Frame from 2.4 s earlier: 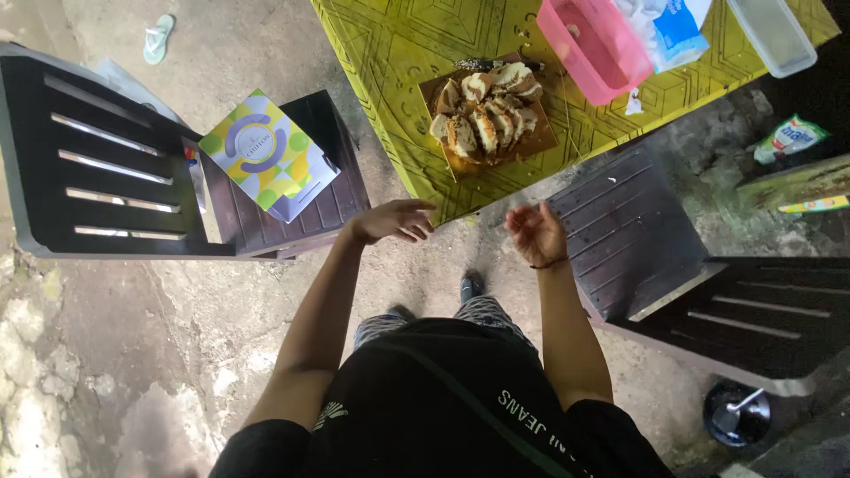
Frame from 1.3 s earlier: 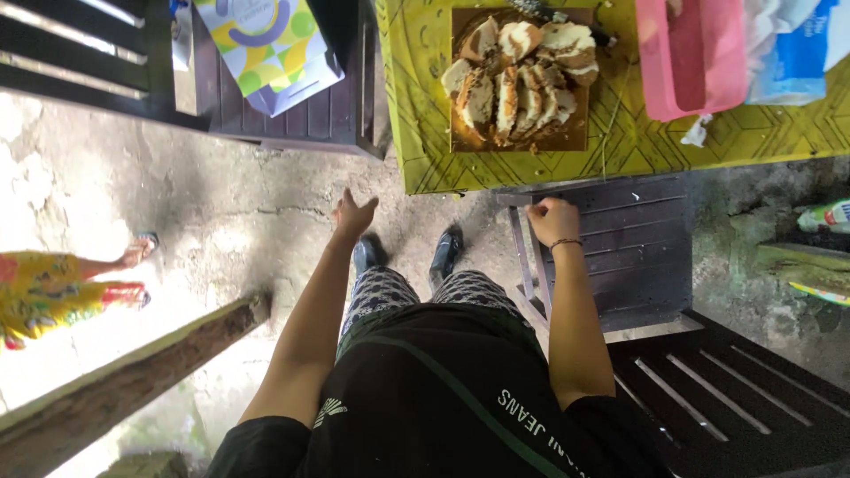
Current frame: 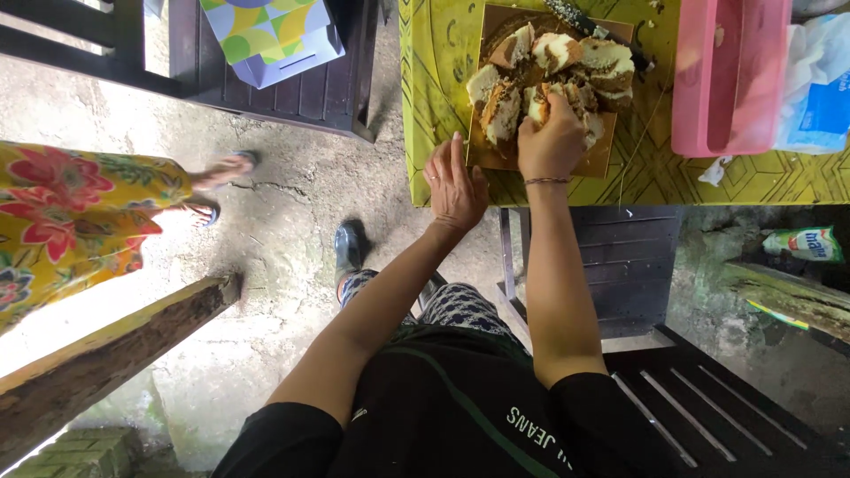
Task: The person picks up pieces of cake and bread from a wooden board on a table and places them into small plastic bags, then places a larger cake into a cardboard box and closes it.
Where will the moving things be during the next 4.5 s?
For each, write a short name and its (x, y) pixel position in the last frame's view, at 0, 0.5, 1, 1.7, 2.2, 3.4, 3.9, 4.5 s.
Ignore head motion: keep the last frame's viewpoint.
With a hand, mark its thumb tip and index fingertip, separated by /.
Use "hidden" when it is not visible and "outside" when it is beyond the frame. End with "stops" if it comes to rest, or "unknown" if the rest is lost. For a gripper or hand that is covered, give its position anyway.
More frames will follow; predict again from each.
large marble cake slice: (558, 109) (552, 121) (606, 134) (667, 120) (700, 63) (724, 4) (708, 11) (685, 16)
left hand: (478, 168)/(455, 133) (480, 171)/(459, 136) (554, 193)/(538, 150) (633, 181)/(619, 127) (661, 133)/(650, 77) (666, 100)/(643, 47) (663, 104)/(638, 51) (657, 107)/(635, 54)
right hand: (531, 116)/(552, 94) (559, 121)/(574, 99) (634, 153)/(635, 118) (702, 145)/(715, 100) (734, 103)/(771, 48) (770, 27)/outside (758, 29)/outside (751, 35)/outside

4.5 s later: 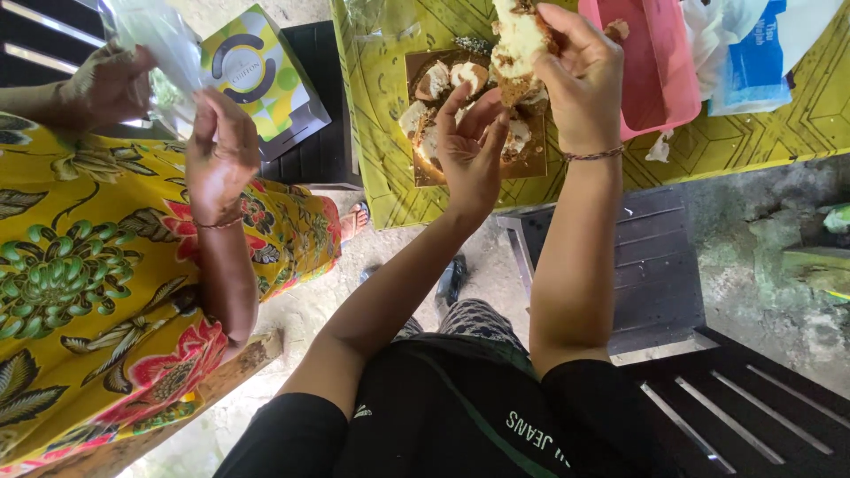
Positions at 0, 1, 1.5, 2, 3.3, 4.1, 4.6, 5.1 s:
large marble cake slice: (519, 45) (479, 123) stops
small marble cake piece: (616, 29) (616, 29) (616, 29) (616, 29) (655, 43) (670, 2) outside outside
left hand: (502, 121)/(470, 86) (430, 157)/(404, 141) (443, 158)/(411, 138) (465, 157)/(420, 122) (611, 43)/outside (633, 11)/outside (647, 3)/outside (605, 24)/(597, 12)
right hand: (535, 50)/(538, 7) (477, 128)/(475, 104) (475, 132)/(480, 123) (564, 137)/(567, 140) (642, 52)/(665, 58) (673, 11)/outside outside outside

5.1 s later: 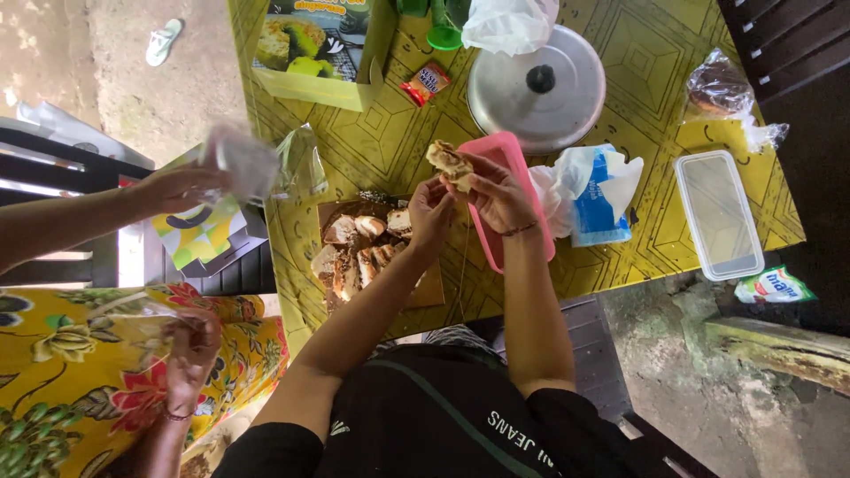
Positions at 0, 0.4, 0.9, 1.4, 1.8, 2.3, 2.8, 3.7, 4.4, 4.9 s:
small marble cake piece: (450, 163) (356, 161) (291, 171) (279, 189) (282, 195) (283, 206) (52, 284) stops
crumpled white tissue: (558, 191) (558, 191) (558, 191) (558, 191) (558, 191) (558, 191) (558, 191) (558, 191) (555, 168) (552, 165)
left hand: (452, 190)/(447, 179) (395, 193)/(392, 179) (463, 196)/(449, 171) (460, 193)/(445, 172) (459, 194)/(446, 173) (462, 197)/(447, 177) (470, 206)/(466, 191) (458, 204)/(457, 193) (464, 204)/(462, 193) (466, 207)/(460, 192)
right hand: (475, 176)/(459, 154) (384, 173)/(372, 157) (308, 186)/(299, 174) (300, 201)/(294, 194) (300, 206)/(293, 198) (288, 218)/(284, 210) (494, 153)/(505, 133) (512, 175)/(514, 176) (548, 189)/(555, 189) (539, 201)/(541, 195)

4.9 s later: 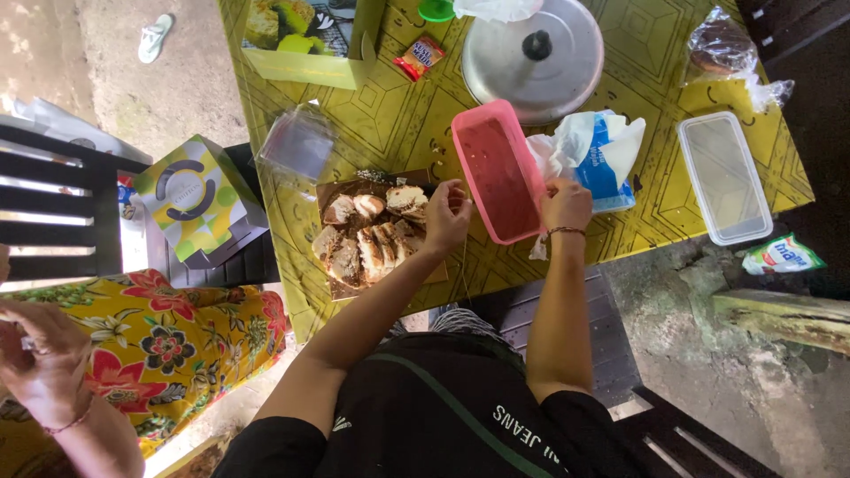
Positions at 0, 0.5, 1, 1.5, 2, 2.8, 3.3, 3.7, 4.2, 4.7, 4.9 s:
pink plastic container: (501, 171) (500, 164) (515, 150) stops
green Bali Chiffon cake box: (308, 35) (308, 35) (308, 35) (308, 35) (308, 35) (308, 35) (308, 35) (308, 35) (308, 35) (308, 35) (305, 9)
crumpled white tissue: (556, 154) (561, 149) (570, 148) (569, 147) (572, 144) (588, 149) stops
left hand: (469, 199)/(462, 183) (466, 200)/(458, 186) (466, 202)/(457, 186) (467, 200)/(460, 185) (463, 194)/(454, 179) (435, 181)/(423, 167) (445, 184)/(430, 168) (452, 195)/(400, 146) (340, 141)/(277, 131) (243, 62)/(255, 59) (250, 55)/(263, 57)
right hand: (544, 191)/(545, 185) (552, 178)/(550, 176) (558, 173)/(560, 169) (556, 160)/(561, 168) (561, 157)/(563, 154) (530, 142)/(544, 122) (528, 135)/(538, 120) (514, 129)/(522, 118) (444, 121)/(454, 126) (371, 83)/(381, 53) (364, 82)/(378, 42)

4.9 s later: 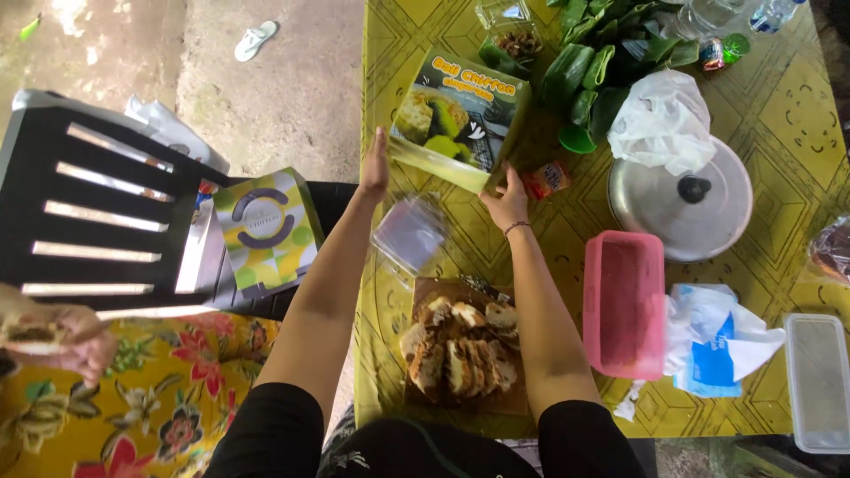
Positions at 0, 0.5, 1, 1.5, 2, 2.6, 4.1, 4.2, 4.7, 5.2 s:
green Bali Chiffon cake box: (460, 121) (459, 142) (447, 164) (445, 157) (453, 153) (444, 164) (445, 195) stops
white printed wrapping paper: hidden hidden hidden (443, 165) (443, 165) (443, 165) (431, 143) (407, 138) (398, 141) (393, 143)
left hand: (379, 129)/(383, 125) (400, 167)/(394, 151) (392, 185)/(376, 156) (408, 59)/(368, 5) (396, 34)/outside (394, 83)/(359, 34) (408, 185)/(414, 176) (395, 183)/(410, 182) (385, 190)/(399, 182) (381, 189)/(395, 182)
right hand: (480, 190)/(506, 158) (484, 205)/(502, 186) (511, 199)/(519, 185) (499, 192)/(514, 172) (506, 208)/(507, 183) (502, 210)/(502, 191) (491, 179)/(485, 171) (509, 190)/(511, 181) (515, 219)/(516, 205) (514, 222)/(516, 206)

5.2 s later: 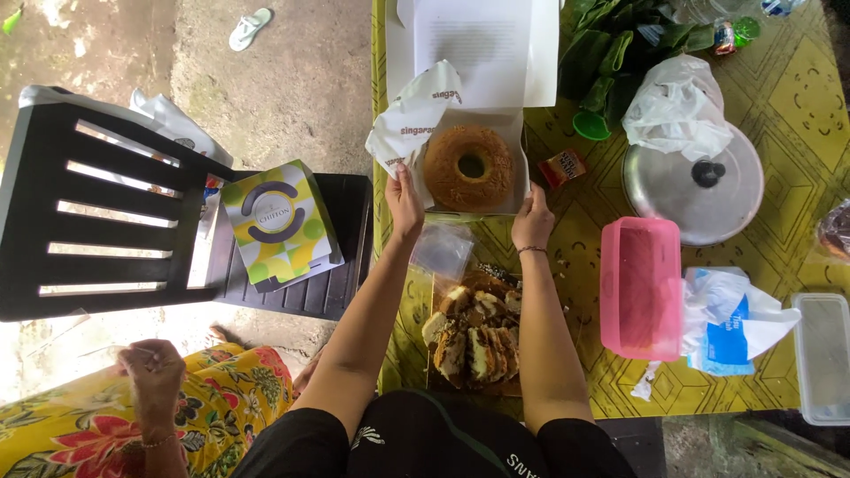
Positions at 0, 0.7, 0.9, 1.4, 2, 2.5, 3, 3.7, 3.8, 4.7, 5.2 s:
white printed wrapping paper: (413, 118) (468, 146) (465, 149) (464, 148) (471, 151) (467, 149) (468, 154) (466, 144) stops
left hand: (400, 166)/(413, 159) (484, 208)/(474, 162) (486, 214)/(474, 169) (483, 210)/(472, 168) (483, 212)/(473, 171) (480, 209)/(470, 172) (477, 211)/(469, 172) (446, 181)/(414, 147) (445, 177)/(414, 143) (443, 177)/(412, 148) (442, 178)/(410, 150)
right hand: (530, 195)/(531, 179) (524, 196)/(522, 182) (528, 193)/(535, 180) (499, 180)/(504, 179) (513, 184)/(507, 161) (505, 187)/(501, 172) (509, 186)/(513, 173) (521, 182)/(518, 170) (523, 176)/(517, 162) (516, 181)/(514, 165) (517, 184)/(514, 168)

